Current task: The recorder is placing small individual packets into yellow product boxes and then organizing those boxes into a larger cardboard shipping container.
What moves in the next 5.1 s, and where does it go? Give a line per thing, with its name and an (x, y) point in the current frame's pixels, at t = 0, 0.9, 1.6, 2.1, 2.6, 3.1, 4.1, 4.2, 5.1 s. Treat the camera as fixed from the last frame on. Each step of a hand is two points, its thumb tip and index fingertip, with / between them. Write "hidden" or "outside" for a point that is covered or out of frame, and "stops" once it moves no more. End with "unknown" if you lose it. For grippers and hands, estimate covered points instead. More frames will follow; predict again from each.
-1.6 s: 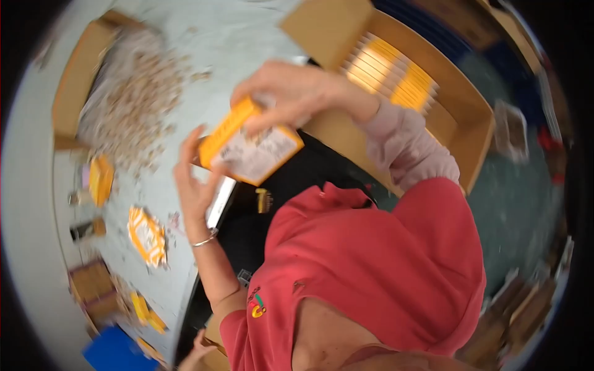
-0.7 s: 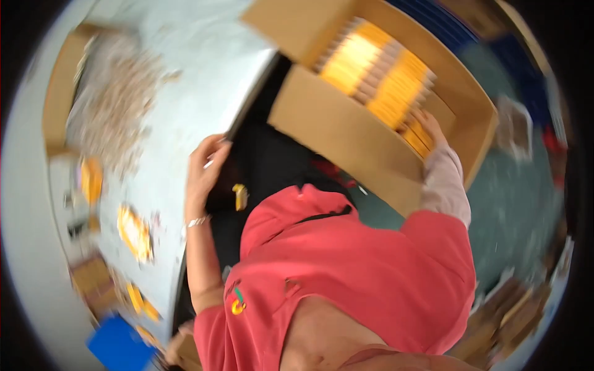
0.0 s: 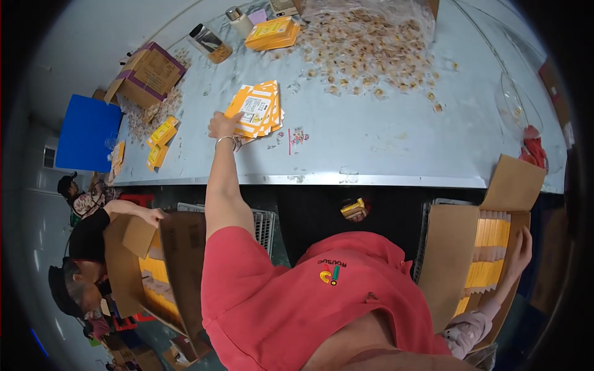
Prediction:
yellow product box: (251, 109) (352, 123) (369, 145) (375, 140) (386, 139) (332, 139) (279, 139) (279, 139) (285, 140)
bunch of small clear packets: hidden hidden hidden hidden hidden hidden (372, 112) (379, 118) (367, 132)
left hand: (241, 114)/(223, 117) (329, 107)/(326, 87) (349, 113)/(354, 103) (354, 106)/(361, 115) (381, 136)/(369, 116) (318, 136)/(308, 122) (389, 123)/(382, 99) (392, 125)/(389, 107) (267, 164)/(294, 125)
right hand: (521, 234)/(524, 226) (361, 95)/(363, 98) (399, 124)/(398, 114) (394, 127)/(398, 116) (411, 126)/(414, 112) (365, 79)/(360, 71) (397, 104)/(403, 92) (398, 117)/(402, 103) (434, 106)/(422, 96)

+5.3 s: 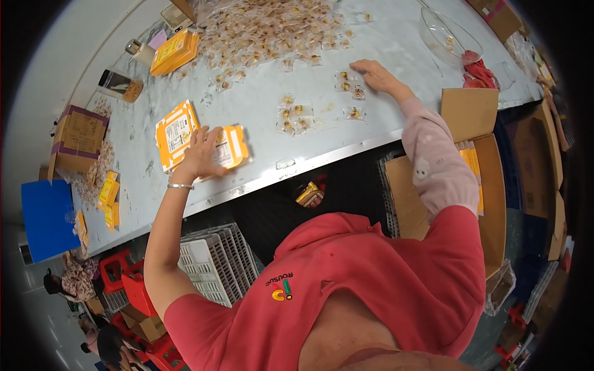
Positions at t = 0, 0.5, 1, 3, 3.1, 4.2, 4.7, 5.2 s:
yellow product box: (224, 148) (274, 122) (269, 107) (293, 133) (295, 134) (336, 164) (482, 248) (460, 231)
bunch of small clear packets: (296, 116) (304, 112) (273, 94) hidden hidden hidden hidden hidden
left hand: (221, 174)/(221, 127) (273, 146)/(269, 101) (285, 132)/(249, 96) (300, 141)/(277, 130) (300, 141)/(278, 129) (335, 166)/(327, 139) (387, 144)/(391, 133) (305, 145)/(302, 135)
right hand: (360, 77)/(350, 68) (303, 94)/(307, 85) (313, 84)/(304, 75) (314, 110)/(310, 98) (313, 109)/(310, 98) (346, 174)/(354, 140) (481, 258)/(490, 254) (466, 295)/(471, 289)

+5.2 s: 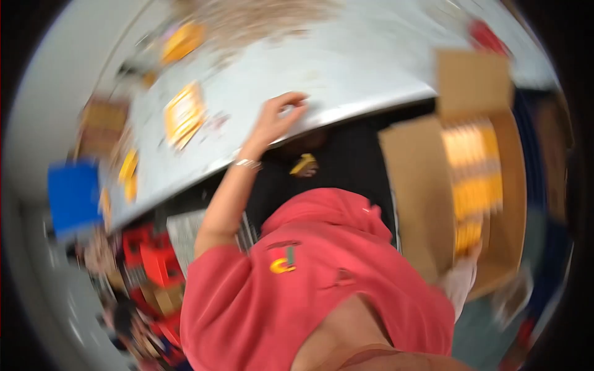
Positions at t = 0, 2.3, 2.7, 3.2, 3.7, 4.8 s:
yellow product box: (184, 112) (255, 79) (257, 81) (276, 89) (274, 84) (261, 98)
left hand: (303, 109)/(302, 99) (250, 83)/(256, 80) (227, 75)/(229, 59) (243, 73)/(258, 70) (254, 80)/(237, 66) (235, 97)/(248, 87)
right hand: (467, 303)/(472, 298) (248, 43)/(242, 28) (276, 65)/(274, 39) (295, 60)/(297, 68) (292, 72)/(296, 59) (286, 57)/(279, 55)

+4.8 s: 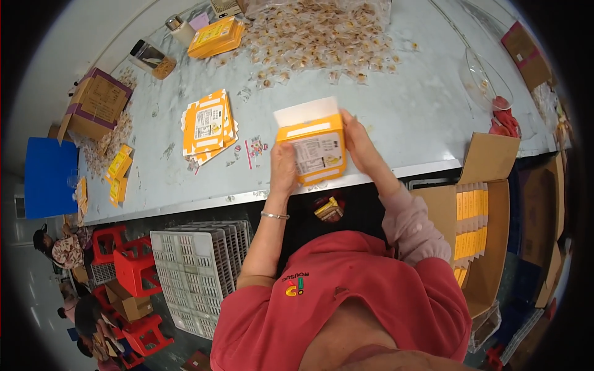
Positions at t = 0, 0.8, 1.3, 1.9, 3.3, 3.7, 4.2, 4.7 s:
yellow product box: (314, 148) (258, 151) (258, 151) (258, 151) (311, 138) (324, 133) (324, 122) (338, 130)
bunch of small clear packets: hidden (359, 119) (360, 120) (350, 139) (335, 140) (353, 138) (335, 115) hidden
left hand: (286, 141)/(292, 129) (259, 133)/(247, 119) (377, 130)/(379, 113) (309, 128)/(316, 105) (315, 163)/(309, 118) (326, 159)/(319, 113) (328, 147)/(306, 104) (326, 118)/(312, 98)
right hand: (344, 112)/(329, 104) (387, 74)/(385, 64) (380, 95)/(383, 78) (438, 101)/(434, 94) (338, 113)/(334, 108) (376, 107)/(371, 100) (377, 105)/(368, 95) (356, 122)/(363, 102)

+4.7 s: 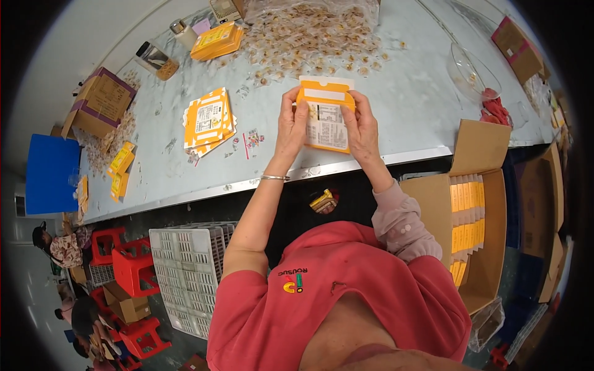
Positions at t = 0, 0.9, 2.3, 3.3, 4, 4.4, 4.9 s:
yellow product box: (326, 116) (329, 133) (403, 198) (464, 277) hidden hidden hidden
yellow product box: (208, 118) (208, 118) (208, 118) (208, 118) (211, 118) (220, 118) (290, 129)
bunch of small clear packets: hidden hidden hidden hidden hidden (308, 70) (319, 77)
left hand: (314, 105)/(302, 88) (328, 140)/(314, 124) (385, 169)/(386, 156) (411, 175)/(411, 169) (202, 126)/(191, 134) (200, 128)/(200, 125) (263, 127)/(265, 130)
right hand: (343, 109)/(349, 91) (355, 123)/(351, 108) (418, 194)/(425, 179) (468, 277)/(469, 275) (424, 111)/(422, 98) (295, 84)/(291, 69) (311, 102)/(306, 87)

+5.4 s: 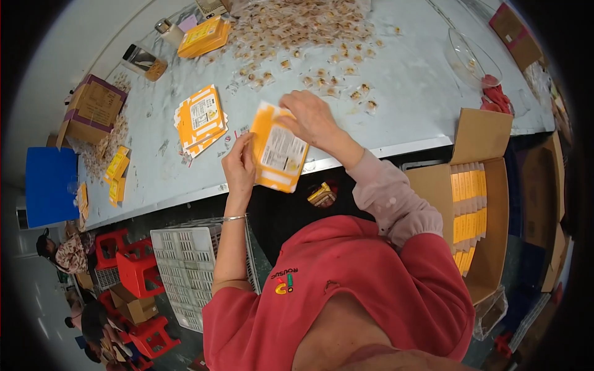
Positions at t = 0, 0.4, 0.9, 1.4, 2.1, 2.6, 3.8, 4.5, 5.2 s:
yellow product box: (280, 148) (280, 147) (278, 152) (286, 134) (304, 135) (308, 133) (249, 152) (252, 156) (285, 121)
bunch of small clear packets: (332, 85) (332, 85) (332, 85) (332, 85) (332, 85) (332, 85) (326, 103) (316, 117) (307, 129)
left hand: (250, 142)/(250, 130) (252, 138)/(249, 127) (266, 139)/(268, 141) (255, 122)/(260, 106) (284, 124)/(263, 106) (306, 144)/(286, 123) (345, 110)/(340, 94) (240, 178)/(260, 131) (291, 142)/(288, 103)
right hand: (284, 117)/(285, 106) (292, 121)/(299, 113) (254, 125)/(260, 121) (314, 118)/(313, 89) (319, 118)/(332, 102) (324, 117)/(323, 104) (363, 83)/(360, 73) (375, 111)/(374, 93) (343, 110)/(341, 96)

